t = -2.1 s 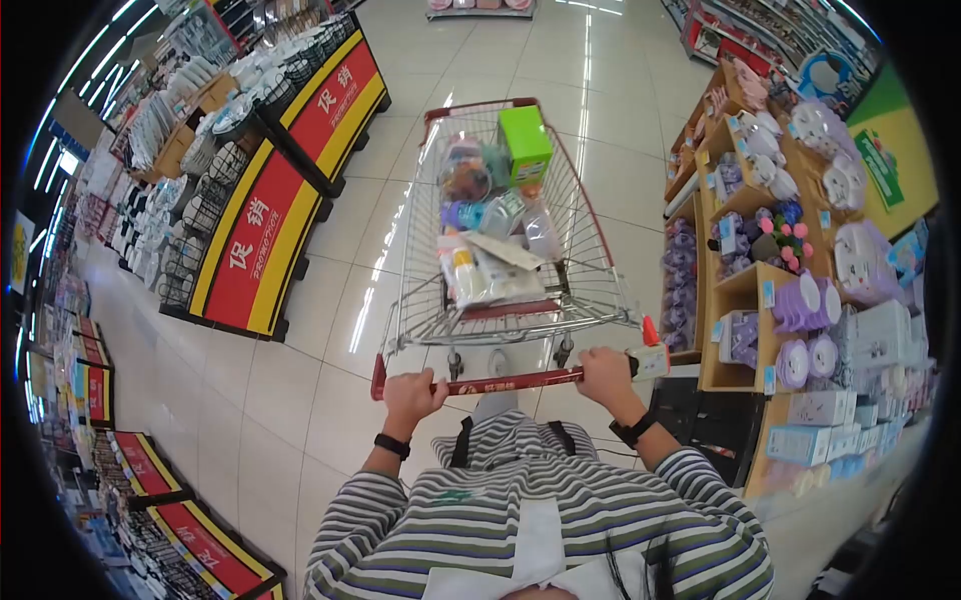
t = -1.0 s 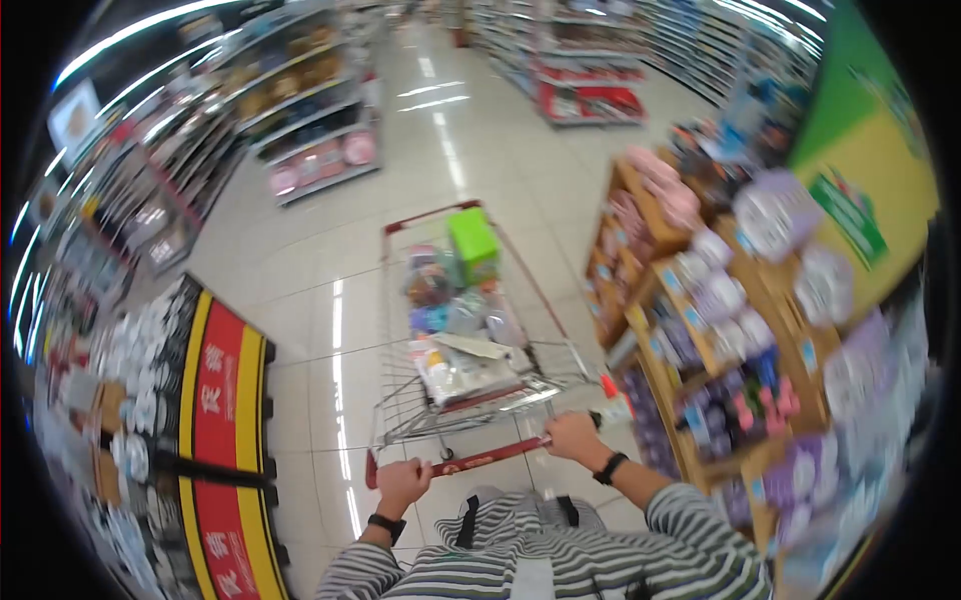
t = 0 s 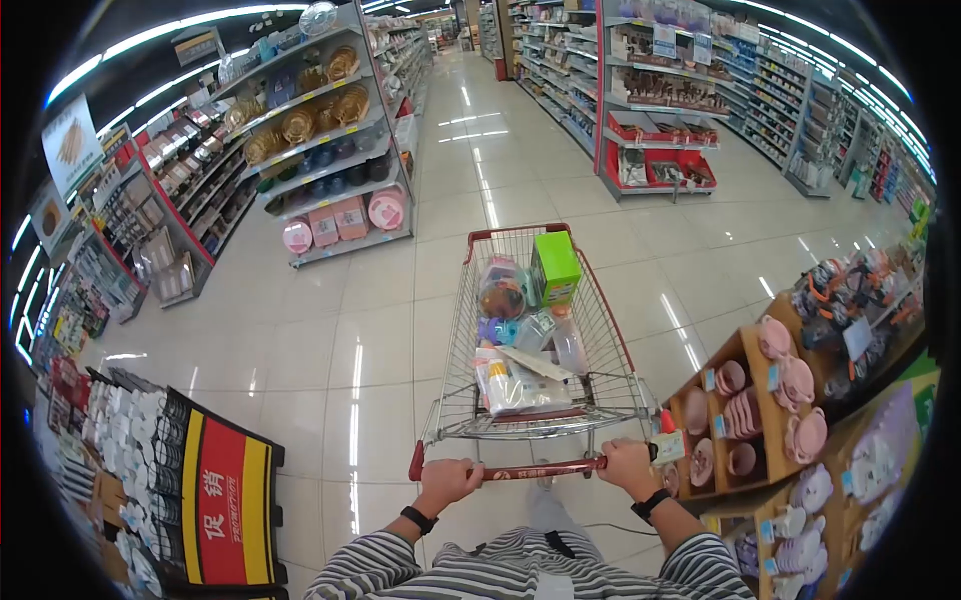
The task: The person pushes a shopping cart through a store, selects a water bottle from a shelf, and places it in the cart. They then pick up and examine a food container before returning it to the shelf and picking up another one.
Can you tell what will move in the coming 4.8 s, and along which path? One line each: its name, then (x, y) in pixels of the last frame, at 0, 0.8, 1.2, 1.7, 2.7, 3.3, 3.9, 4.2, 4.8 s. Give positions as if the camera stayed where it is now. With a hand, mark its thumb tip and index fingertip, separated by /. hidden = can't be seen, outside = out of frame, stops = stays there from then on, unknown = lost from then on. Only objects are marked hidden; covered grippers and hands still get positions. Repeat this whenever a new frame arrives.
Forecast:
metal shopping cart with red handle: (532, 342) (514, 193) (509, 158) (502, 128) (497, 95) (494, 83) (492, 75) (489, 71) (481, 67)
food container with pink patterned label: (500, 268) (488, 157) (487, 129) (488, 106) (485, 81) (485, 72) (481, 66) (480, 63) (474, 60)
clear food container with mint green sleeve: (535, 331) (514, 187) (508, 154) (505, 125) (497, 92) (495, 80) (491, 73) (489, 70) (481, 66)
left hand: (480, 468)/(463, 477) (491, 260)/(481, 270) (490, 207)/(481, 215) (488, 162)/(481, 169) (490, 110)/(486, 114) (487, 95)/(484, 98) (488, 84)/(485, 87) (484, 81)/(481, 83) (473, 77)/(470, 78)
right hand: (601, 462)/(609, 457) (575, 256)/(581, 254) (559, 204)/(564, 204) (543, 161)/(547, 160) (530, 110)/(532, 109) (521, 96)/(522, 94) (516, 85)/(518, 84) (510, 81)/(511, 80) (496, 76)/(498, 76)

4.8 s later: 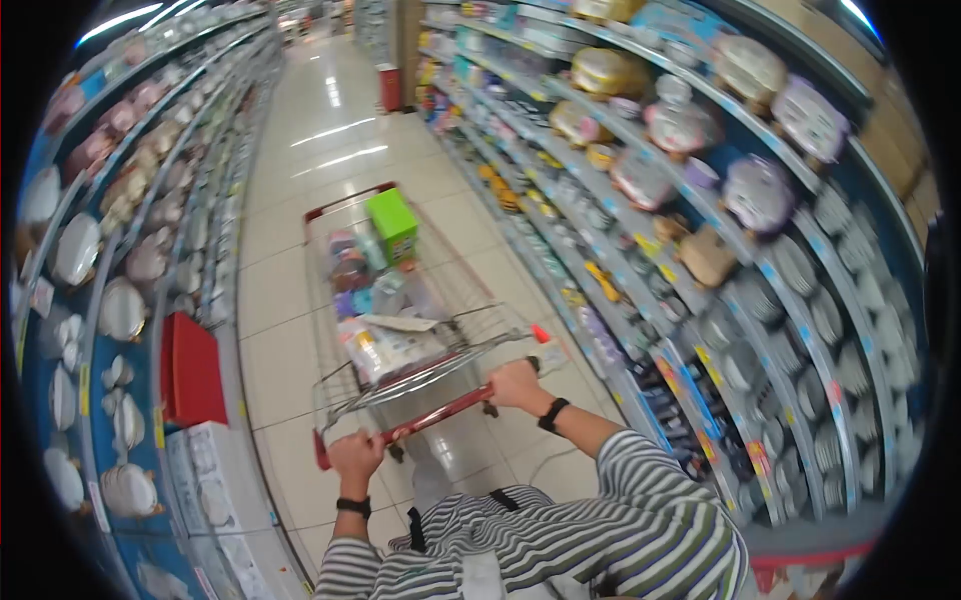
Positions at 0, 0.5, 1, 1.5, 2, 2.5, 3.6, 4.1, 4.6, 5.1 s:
metal shopping cart with red handle: (390, 300) (318, 199) (314, 139) (312, 107) (311, 85) (311, 69) (312, 50) (312, 44) (312, 40) (317, 35)
food container with pink patterned label: (344, 243) (288, 166) (297, 114) (299, 88) (301, 70) (304, 57) (306, 42) (305, 38) (306, 34) (314, 29)
clear food container with mint green sleeve: (389, 291) (319, 196) (316, 136) (314, 103) (313, 83) (313, 67) (313, 49) (313, 43) (313, 38) (319, 34)
left hand: (377, 434)/(367, 446) (317, 270)/(309, 283) (291, 188)/(285, 199) (290, 146)/(284, 154) (292, 114)/(287, 119) (295, 90)/(291, 95) (302, 65)/(299, 68) (303, 58)/(301, 60) (305, 51)/(302, 53) (305, 47)/(303, 49)
right hand: (489, 394)/(499, 388) (409, 248)/(415, 244) (363, 176)/(367, 173) (347, 136)/(350, 133) (340, 107)/(343, 105) (334, 85)/(337, 84) (331, 60)/(332, 58) (329, 52)/(331, 50) (329, 46)/(330, 45) (327, 43)/(328, 42)

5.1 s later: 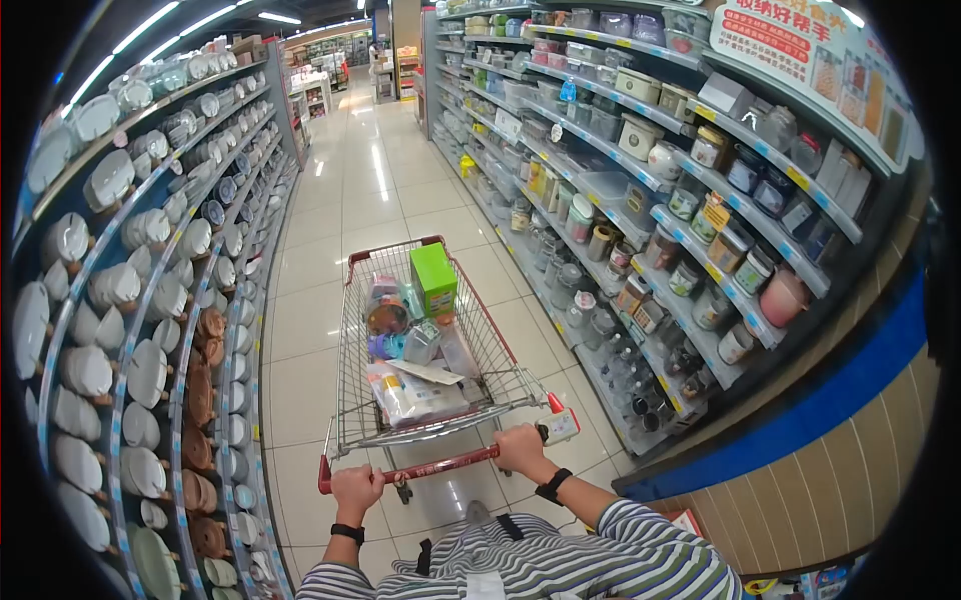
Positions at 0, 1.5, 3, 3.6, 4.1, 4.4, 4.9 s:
metal shopping cart with red handle: (416, 348) (420, 155) (398, 119) (395, 132) (390, 128) (387, 137) (384, 148)
food container with pink patterned label: (384, 288) (407, 142) (405, 108) (413, 111) (411, 114) (410, 126) (416, 145)
clear food container with mint green sleeve: (422, 340) (423, 162) (407, 123) (407, 127) (402, 129) (398, 144) (397, 155)
left hand: (377, 471)/(368, 480) (401, 209)/(394, 216) (396, 153)/(394, 151) (368, 149)/(367, 149) (385, 144)/(382, 140) (403, 151)/(399, 157) (401, 155)/(397, 160)
right hand: (496, 451)/(502, 446) (466, 206)/(469, 204) (398, 159)/(400, 158) (438, 147)/(437, 149) (430, 127)/(426, 126) (423, 110)/(422, 110) (414, 145)/(416, 146)

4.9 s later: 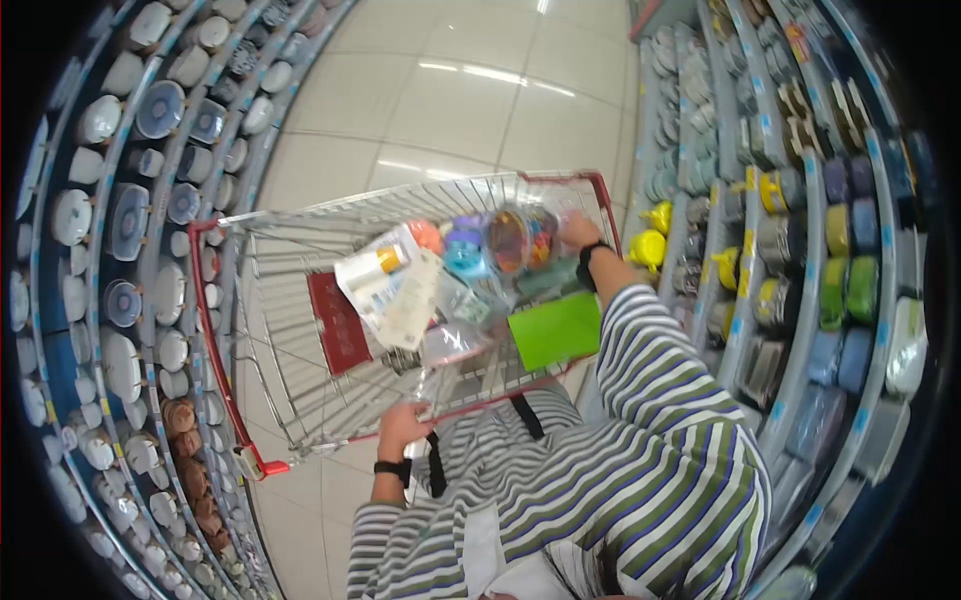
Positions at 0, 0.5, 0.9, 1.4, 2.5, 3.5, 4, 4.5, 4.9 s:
metal shopping cart with red handle: (420, 304) (414, 287) (420, 298) (460, 302) outside stops
food container with pink patterned label: (565, 228) (563, 220) (602, 235) (608, 557) outside hidden hidden hidden hidden
clear food container with mint green sleeve: (467, 306) (476, 303) (472, 307) (480, 327) hidden hidden hidden hidden hidden
left hand: (435, 423)/(426, 408) (430, 423)/(424, 405) (426, 408)/(421, 392) (429, 379)/(424, 348) unknown
right hand: (560, 232)/(566, 223) (563, 219)/(574, 216) (611, 257)/(625, 227) (633, 536)/(634, 547) outside unknown

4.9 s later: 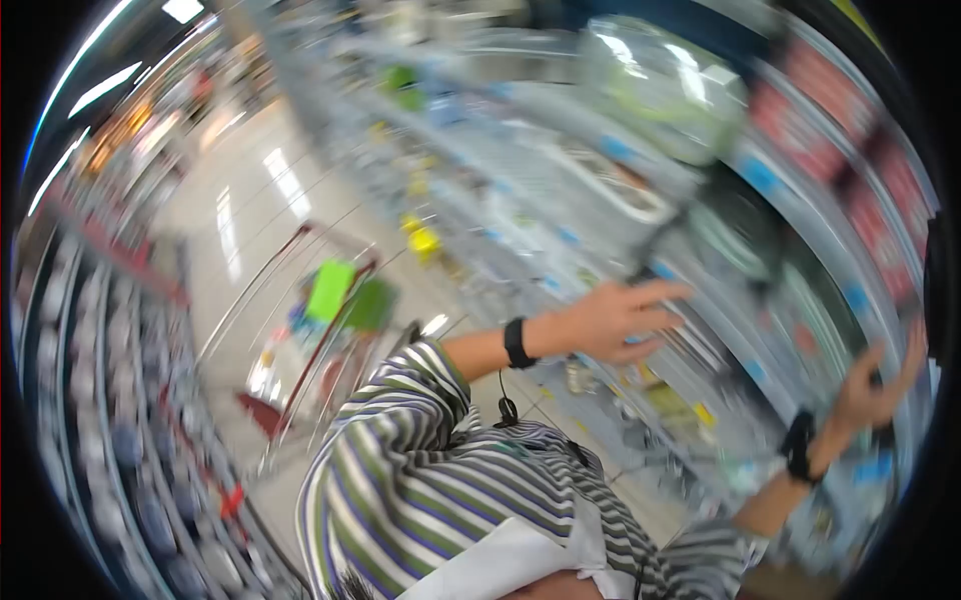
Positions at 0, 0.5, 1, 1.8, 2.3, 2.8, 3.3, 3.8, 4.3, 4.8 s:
metal shopping cart with red handle: (300, 345) (300, 345) (289, 358) (276, 351) stops
clear food container with mint green sleeve: hidden (302, 335) (302, 335) (318, 363) (309, 344) (254, 334) (302, 351) (421, 429) (323, 373) (293, 348)
left hand: (655, 339)/(675, 322) (348, 362)/(341, 354) (321, 362)/(322, 355) (307, 339)/(305, 340) (289, 351)/(286, 345) (231, 351)/(232, 341) (252, 352)/(263, 336) (381, 464)/(359, 393) (294, 395)/(277, 347) (268, 372)/(254, 323)
right hand: (894, 335)/(915, 323) (458, 347)/(446, 333) (359, 360)/(358, 354) (409, 327)/(411, 325) (372, 332)/(374, 330) (269, 327)/(273, 308) (333, 362)/(342, 334) (482, 449)/(488, 422) (352, 401)/(380, 363) (308, 376)/(341, 339)

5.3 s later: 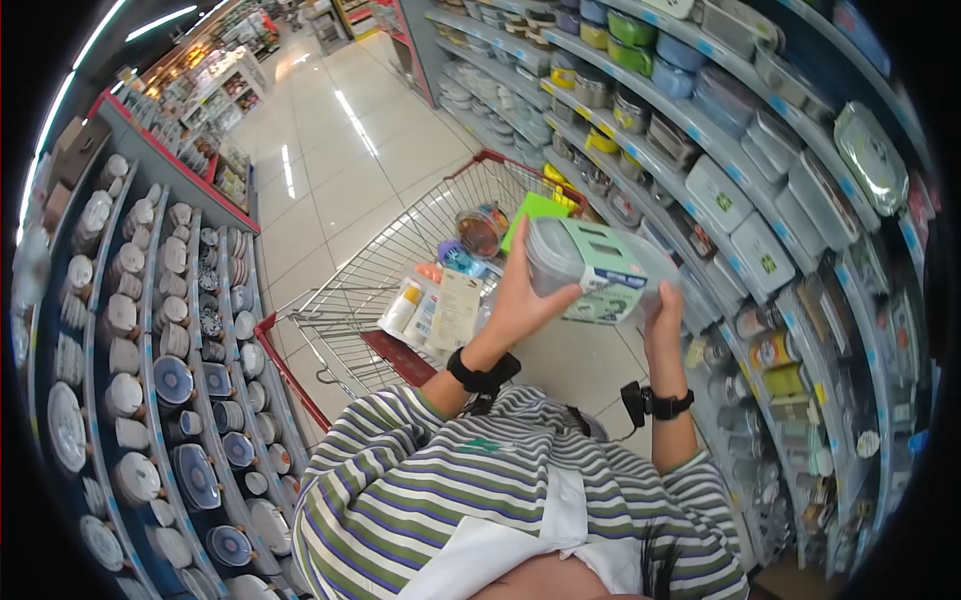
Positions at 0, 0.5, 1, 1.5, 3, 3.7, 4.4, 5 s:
clear food container with mint green sleeve: (598, 271) (610, 276) (696, 343) (775, 494) (835, 406) (865, 474) (798, 510) (737, 590)
left hand: (578, 292)/(529, 219) (593, 303)/(551, 218) (672, 336)/(664, 279) (777, 474)/(791, 427) (837, 361)/(826, 348) unknown
right hand: (659, 284)/(661, 255) (669, 291)/(664, 259) (717, 379)/(731, 356) (771, 526)/(779, 513) (844, 451)/(850, 436) (855, 509)/(870, 491) (822, 534)/(830, 522) (767, 597)/(766, 593)

